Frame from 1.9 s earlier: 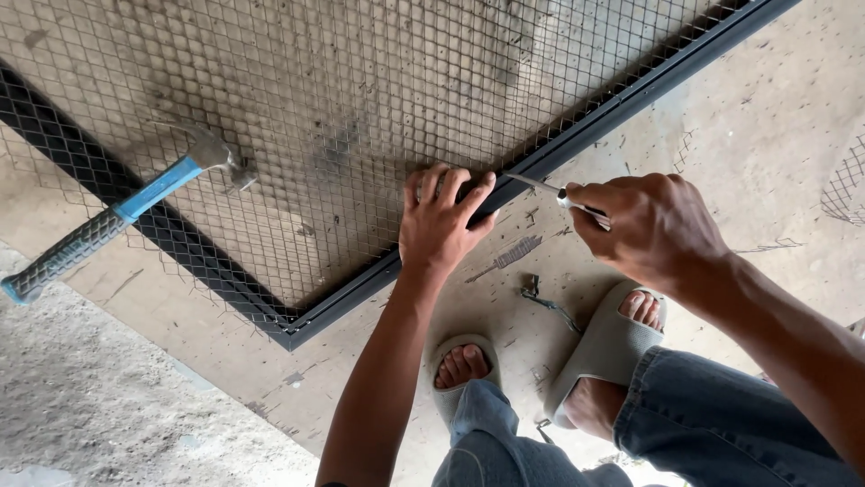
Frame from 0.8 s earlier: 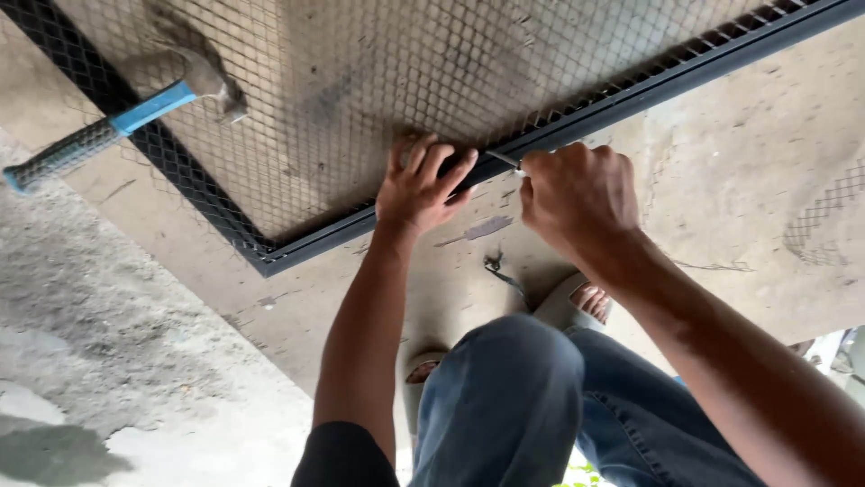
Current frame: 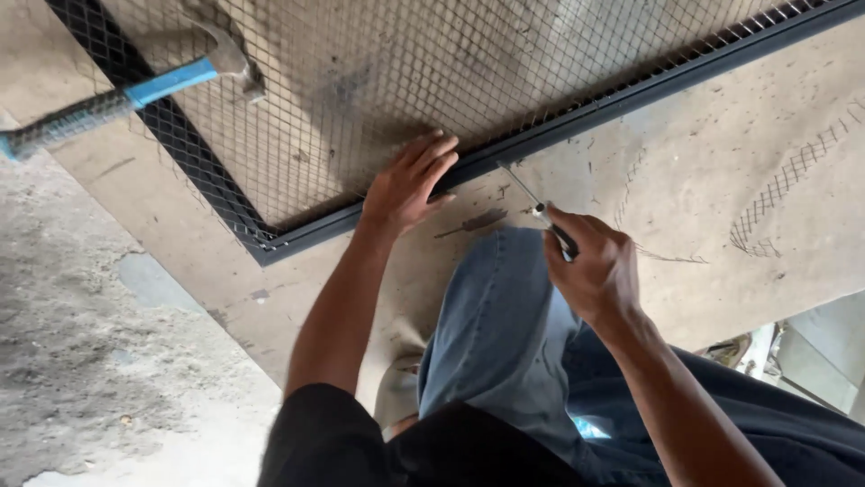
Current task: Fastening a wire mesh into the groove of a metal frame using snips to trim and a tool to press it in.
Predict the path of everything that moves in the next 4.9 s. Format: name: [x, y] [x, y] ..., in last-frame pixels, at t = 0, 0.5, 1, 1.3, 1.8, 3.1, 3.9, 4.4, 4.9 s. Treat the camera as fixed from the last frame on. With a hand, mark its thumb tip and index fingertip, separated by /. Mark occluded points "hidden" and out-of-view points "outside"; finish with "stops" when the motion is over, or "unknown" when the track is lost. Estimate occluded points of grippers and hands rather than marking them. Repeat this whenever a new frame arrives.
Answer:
screwdriver with black and white handle: [541, 211] [503, 196] [502, 170] [501, 187] [507, 173] [500, 176] [482, 182] [476, 202] [471, 179]
left hand: [453, 194]/[455, 156] [455, 191]/[459, 156] [456, 188]/[459, 152] [456, 186]/[458, 153] [451, 190]/[446, 155] [454, 189]/[442, 166] [449, 193]/[440, 165] [431, 197]/[428, 166] [432, 199]/[428, 167]
right hand: [551, 234]/[545, 212] [515, 215]/[507, 202] [515, 188]/[514, 187] [509, 200]/[503, 189] [518, 186]/[513, 184] [507, 179]/[507, 178] [488, 186]/[494, 201] [494, 212]/[481, 205] [486, 196]/[486, 196]

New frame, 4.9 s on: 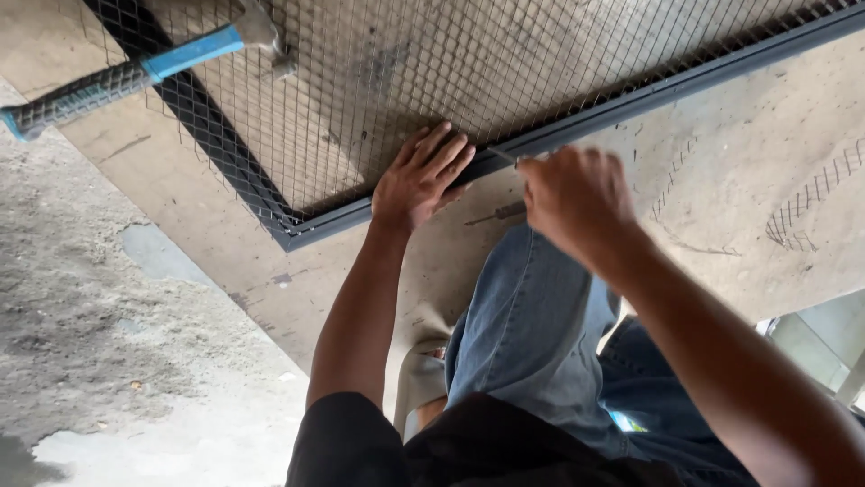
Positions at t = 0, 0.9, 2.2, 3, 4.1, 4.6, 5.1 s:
screwdriver with black and white handle: [519, 165] [520, 192] [517, 192] [516, 182] [532, 189] [582, 242] [658, 164]
left hand: [470, 182]/[470, 150] [472, 182]/[471, 149] [470, 184]/[464, 152] [469, 187]/[462, 153] [469, 184]/[461, 151] [544, 158]/[533, 75] [595, 129]/[624, 62]
right hand: [535, 184]/[533, 184] [530, 212]/[520, 193] [530, 206]/[519, 193] [527, 194]/[518, 179] [540, 207]/[532, 195] [578, 263]/[584, 239] [657, 190]/[658, 170]

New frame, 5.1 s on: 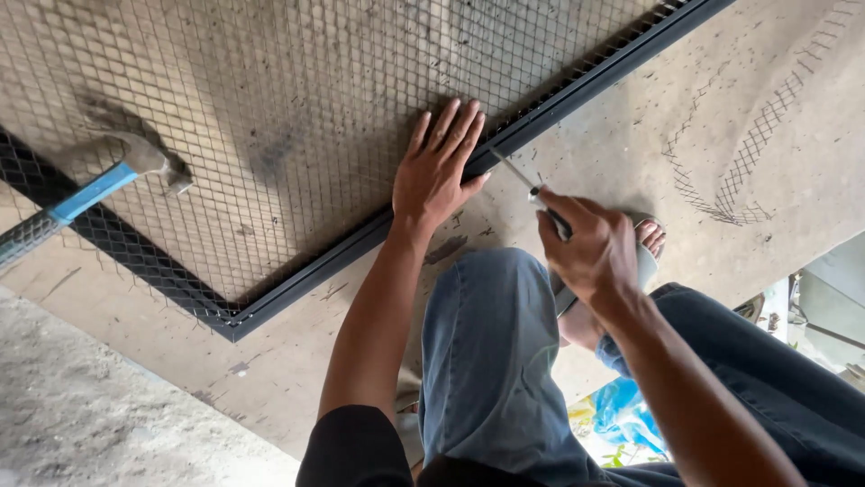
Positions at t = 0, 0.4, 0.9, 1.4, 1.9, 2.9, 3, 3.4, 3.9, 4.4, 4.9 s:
screwdriver with black and white handle: [537, 195] [539, 177] [533, 178] [536, 176] [517, 158] [520, 156] [523, 169] [529, 176] [514, 171] [517, 163] [540, 150]
left hand: [488, 171]/[485, 112] [486, 171]/[485, 115] [486, 168]/[488, 118] [486, 169]/[489, 118] [487, 168]/[489, 117] [490, 168]/[485, 122] [491, 168]/[482, 126] [491, 171]/[476, 139] stops
right hand: [543, 219]/[538, 200] [548, 195]/[537, 185] [549, 193]/[529, 183] [554, 192]/[533, 179] [542, 178]/[524, 168] [545, 170]/[533, 167] [542, 187]/[529, 178] [547, 191]/[528, 183] [543, 186]/[525, 183] [540, 182]/[537, 178] [554, 160]/[536, 145]

